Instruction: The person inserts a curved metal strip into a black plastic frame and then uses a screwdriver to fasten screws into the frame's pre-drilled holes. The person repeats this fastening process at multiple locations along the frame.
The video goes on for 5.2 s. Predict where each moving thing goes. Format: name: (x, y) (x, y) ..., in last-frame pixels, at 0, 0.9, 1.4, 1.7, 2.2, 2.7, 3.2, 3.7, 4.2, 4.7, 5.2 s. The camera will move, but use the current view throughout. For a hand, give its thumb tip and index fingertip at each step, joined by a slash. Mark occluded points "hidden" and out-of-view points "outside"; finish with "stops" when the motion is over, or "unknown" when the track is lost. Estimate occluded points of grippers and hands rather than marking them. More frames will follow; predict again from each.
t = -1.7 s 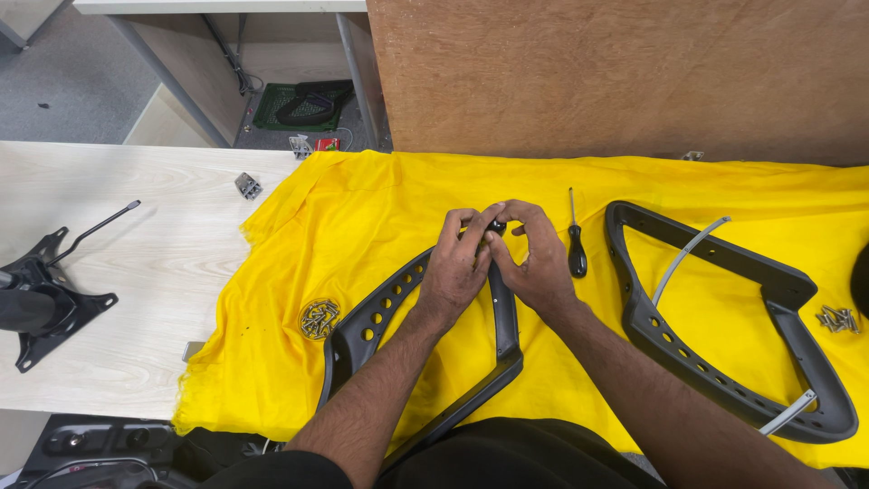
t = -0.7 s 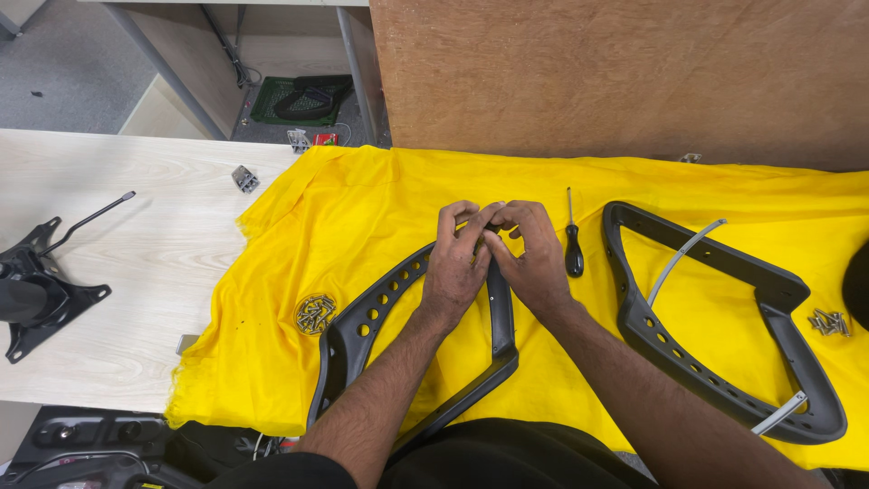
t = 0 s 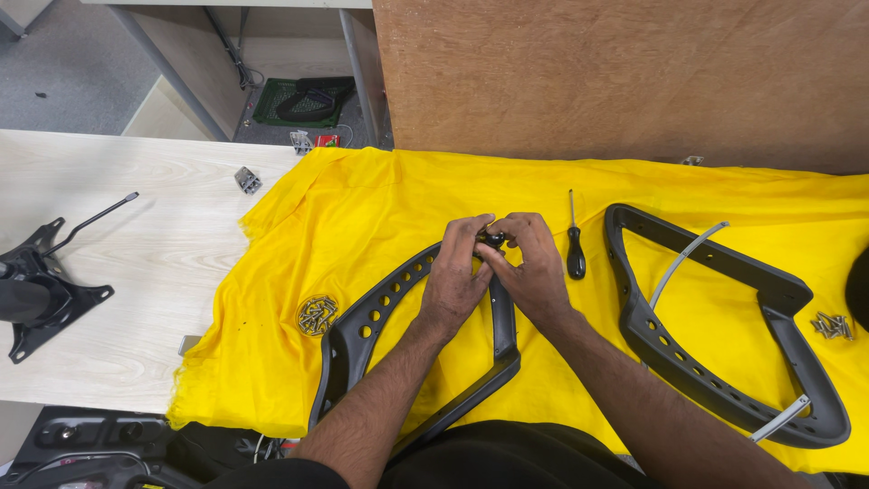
black-handled screwdriver: (492, 239) (484, 225) (488, 225) (486, 226) (486, 232) (491, 226) (491, 223) (496, 224) (496, 213) (489, 218) (497, 218)
black plastic frame with holes: (386, 300) (384, 302) (385, 302) (385, 303) (385, 302) (385, 301) (388, 285) (389, 282) (388, 283) (389, 284) (389, 293)
left hand: (494, 264)/(489, 217) (486, 240)/(483, 205) (484, 242)/(488, 197) (487, 241)/(492, 199) (486, 253)/(486, 209) (481, 245)/(487, 199) (413, 270)/(415, 254) (423, 289)/(418, 251) (416, 287)/(416, 251) (422, 285)/(419, 251) (499, 238)/(495, 221)
right hand: (482, 251)/(494, 230) (488, 238)/(496, 213) (486, 239)/(497, 211) (485, 238)/(495, 211) (478, 245)/(494, 218) (486, 240)/(497, 214) (486, 239)/(500, 214) (484, 237)/(499, 212) (485, 227)/(502, 203) (481, 234)/(497, 209) (489, 233)/(508, 209)

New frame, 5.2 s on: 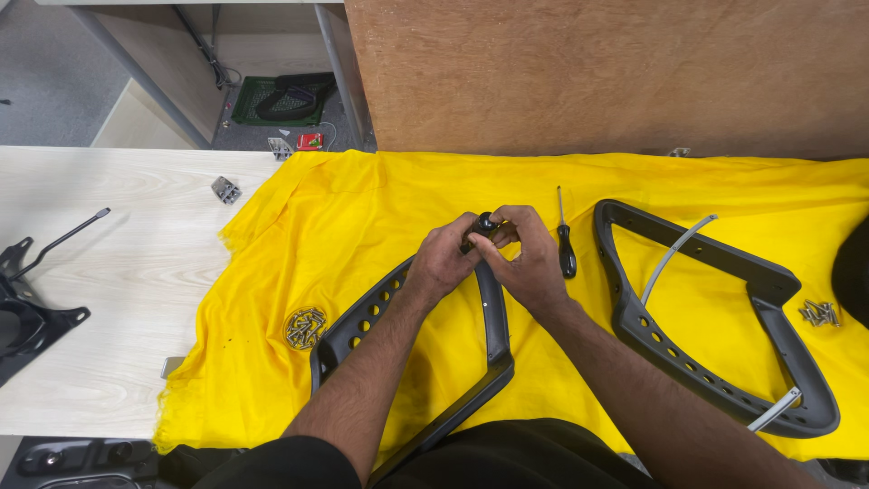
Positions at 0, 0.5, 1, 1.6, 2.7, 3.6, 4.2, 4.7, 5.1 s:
black plastic frame with holes: (376, 307) (365, 306) (362, 309) (361, 310) (354, 311) (354, 311) (356, 311) stops
left hand: (487, 246)/(482, 228) (475, 250)/(476, 232) (463, 260)/(466, 241) (470, 247)/(471, 228) (473, 249)/(474, 231) (476, 246)/(476, 227) (480, 238)/(474, 221) (482, 239)/(474, 215) (478, 236)/(476, 208)
right hand: (476, 242)/(494, 217) (474, 247)/(473, 219) (474, 250)/(477, 221) (471, 243)/(480, 214) (473, 247)/(477, 219) (481, 244)/(483, 216) (477, 240)/(475, 206) (470, 235)/(477, 208) (474, 229)/(485, 203)

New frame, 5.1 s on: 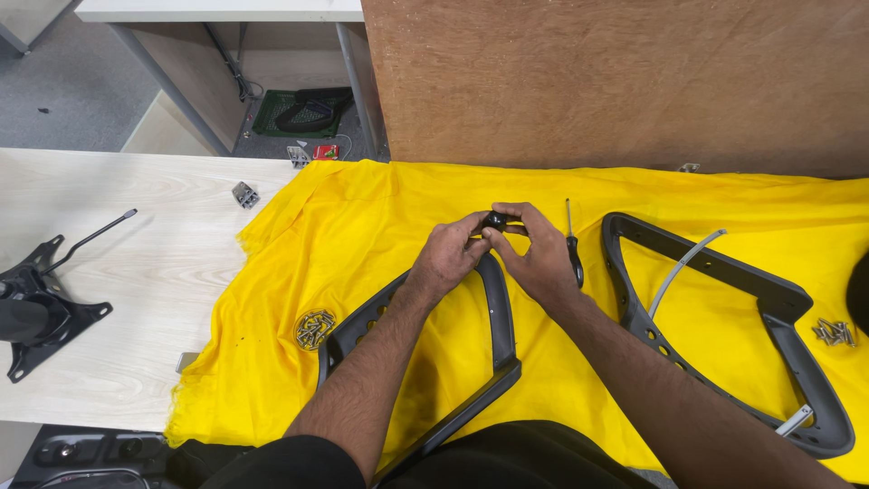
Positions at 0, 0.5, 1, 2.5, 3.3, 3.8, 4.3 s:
right hand: (488, 233)/(499, 209) (491, 242)/(495, 211) (485, 241)/(490, 210) (474, 236)/(495, 215) (481, 246)/(492, 219) stops

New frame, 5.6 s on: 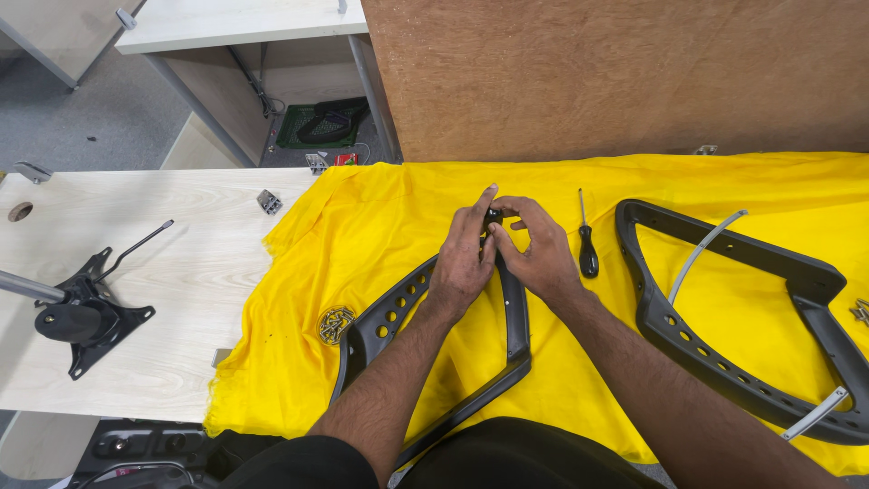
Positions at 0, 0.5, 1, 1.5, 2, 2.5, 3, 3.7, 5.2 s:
black-handled screwdriver: (492, 219) (495, 219) (500, 219) (500, 220) (493, 221) (496, 219) (532, 218) (605, 327) (616, 323)
left hand: (495, 235)/(490, 186) (499, 236)/(491, 187) (502, 231)/(497, 185) (500, 234)/(494, 190) (495, 236)/(490, 191) (493, 237)/(489, 197) (473, 275)/(481, 257) (529, 279)/(525, 274) (549, 286)/(547, 277)
right hand: (493, 230)/(496, 204) (495, 230)/(500, 207) (499, 232)/(505, 206) (501, 234)/(504, 206) (496, 235)/(495, 208) (493, 231)/(501, 207) (536, 200)/(547, 177) (571, 286)/(579, 286) (578, 280)/(584, 285)

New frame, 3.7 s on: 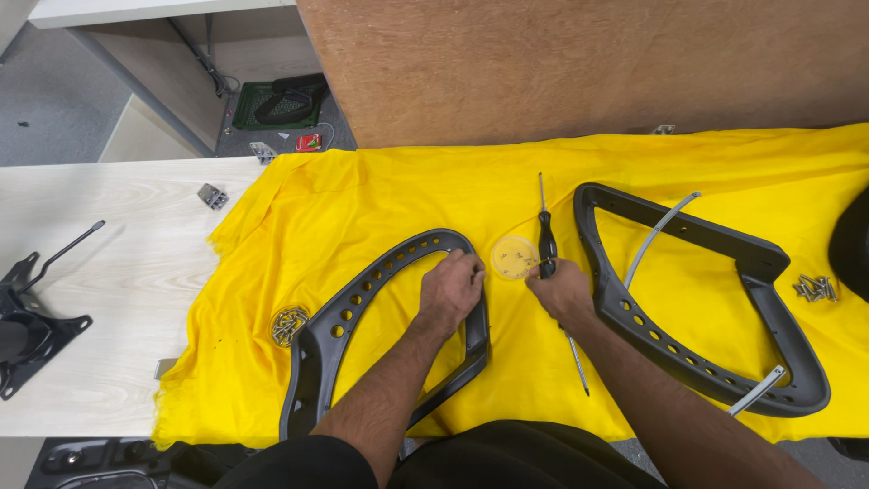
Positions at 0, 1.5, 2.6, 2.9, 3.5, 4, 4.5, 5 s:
black-handled screwdriver: (561, 319) (571, 316) (572, 314) (573, 314) (567, 310) (493, 309) (429, 298) (426, 313)
left hand: (482, 276)/(478, 270) (507, 278)/(506, 269) (506, 273)/(511, 254) (513, 272)/(512, 256) (520, 253)/(506, 249) (450, 267)/(450, 275) (398, 288)/(406, 286) (389, 297)/(395, 285)
right hand: (527, 279)/(536, 279) (534, 273)/(540, 277) (540, 271)/(544, 271) (541, 273)/(545, 269) (532, 259)/(536, 260) (454, 274)/(457, 273) (397, 283)/(409, 286) (391, 278)/(396, 278)

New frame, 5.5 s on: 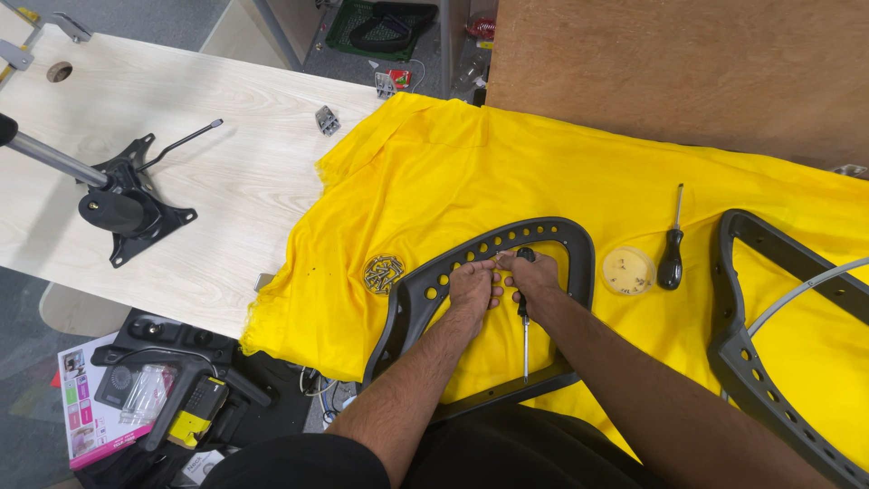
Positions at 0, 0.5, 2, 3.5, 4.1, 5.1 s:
black-handled screwdriver: (524, 307) (517, 305) (517, 285) (555, 257) (566, 252) (556, 262)
left hand: (486, 274)/(496, 268) (487, 273)/(497, 267) (464, 274)/(466, 231) (483, 268)/(478, 270) (481, 254)/(491, 256) (483, 255)/(491, 257)
right hand: (500, 258)/(501, 261) (499, 252)/(501, 266) (522, 247)/(527, 245) (545, 265)/(565, 239) (553, 263)/(571, 236) (543, 274)/(557, 245)

